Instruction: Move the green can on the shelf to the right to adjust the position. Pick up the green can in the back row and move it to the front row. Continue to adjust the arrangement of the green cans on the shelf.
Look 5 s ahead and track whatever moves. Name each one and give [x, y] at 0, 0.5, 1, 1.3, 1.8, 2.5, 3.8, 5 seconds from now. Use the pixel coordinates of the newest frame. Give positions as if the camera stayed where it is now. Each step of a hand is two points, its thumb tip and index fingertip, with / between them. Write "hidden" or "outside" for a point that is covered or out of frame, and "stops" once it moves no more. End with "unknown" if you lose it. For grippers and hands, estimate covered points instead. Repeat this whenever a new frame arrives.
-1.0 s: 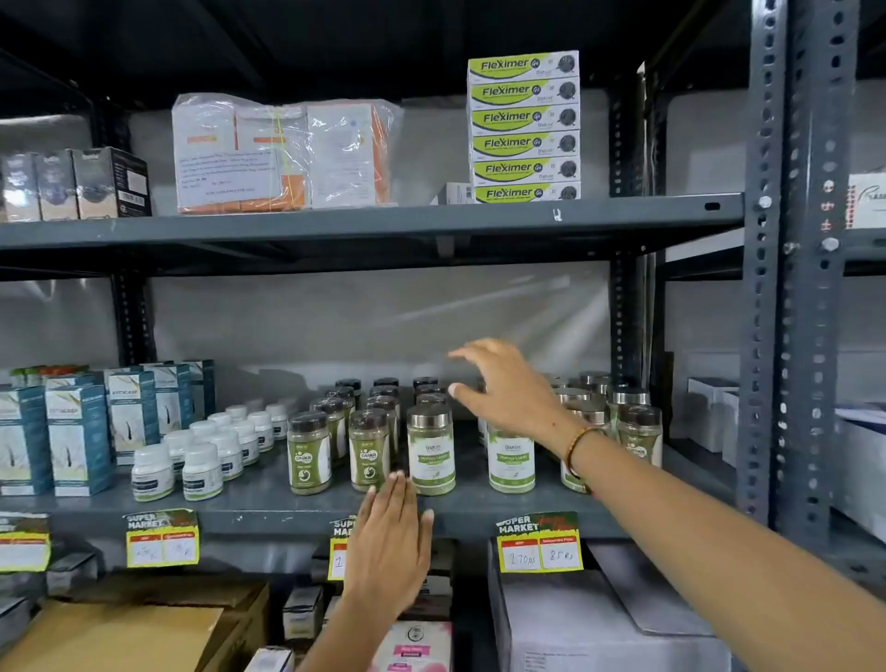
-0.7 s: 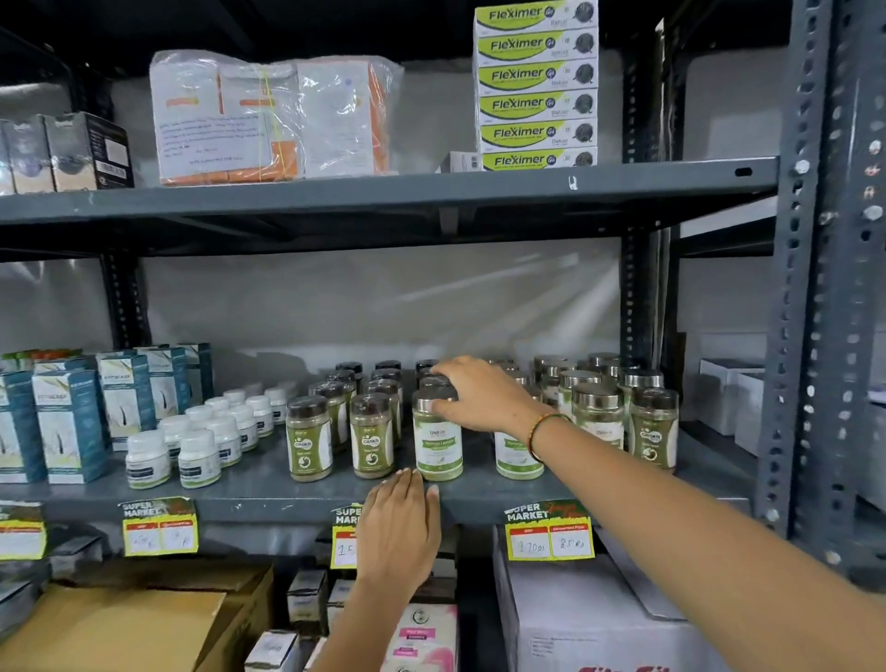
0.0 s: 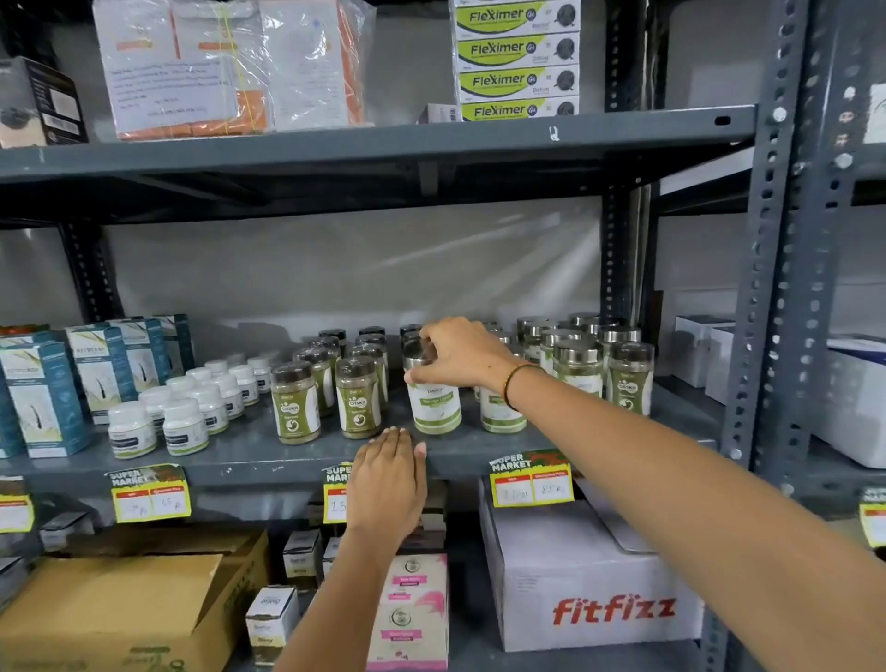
silver-lidded jar with white and green label: [433, 389] [570, 386] [689, 388] [685, 391] stops
dark-lidded jar with olive green label: [630, 380] [630, 380] [630, 380] [630, 380] [630, 380] [627, 367] [427, 395] [426, 394]
right hand: [404, 378]/[434, 361] [543, 358]/[561, 337] [650, 373]/[693, 346] [657, 369]/[683, 344] [622, 325]/[653, 302] [623, 358]/[616, 332] [416, 380]/[413, 353] [596, 324]/[595, 320]

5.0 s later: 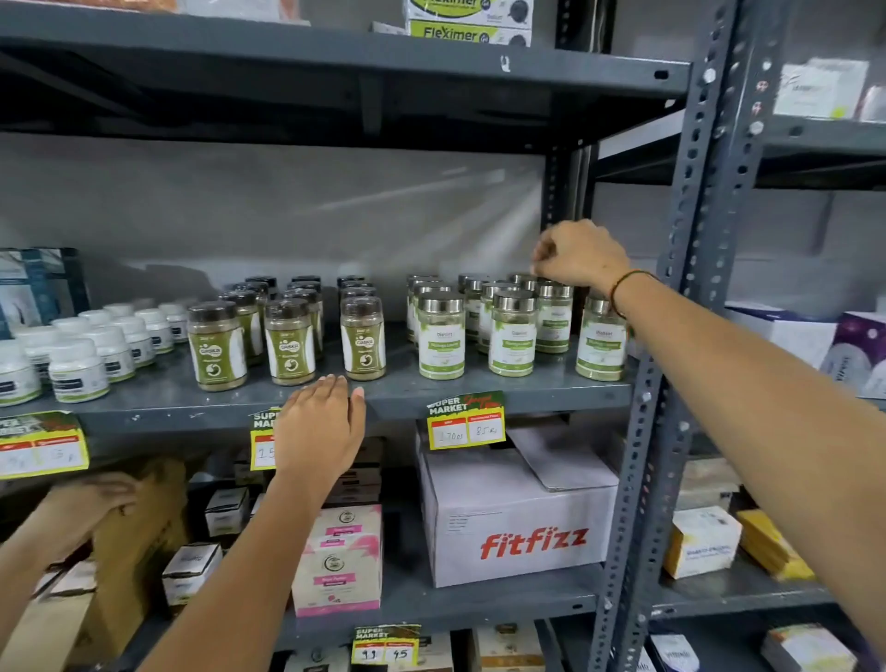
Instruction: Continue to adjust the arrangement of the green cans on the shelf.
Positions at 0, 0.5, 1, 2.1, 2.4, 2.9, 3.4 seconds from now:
silver-lidded jar with white and green label: [602, 339] [604, 338] [584, 334] [579, 323] stops
right hand: [535, 270]/[534, 267] [582, 312]/[604, 296] [568, 314]/[574, 296] [495, 312]/[502, 290] [495, 316]/[498, 292] [403, 279]/[407, 249] [343, 320]/[348, 291]

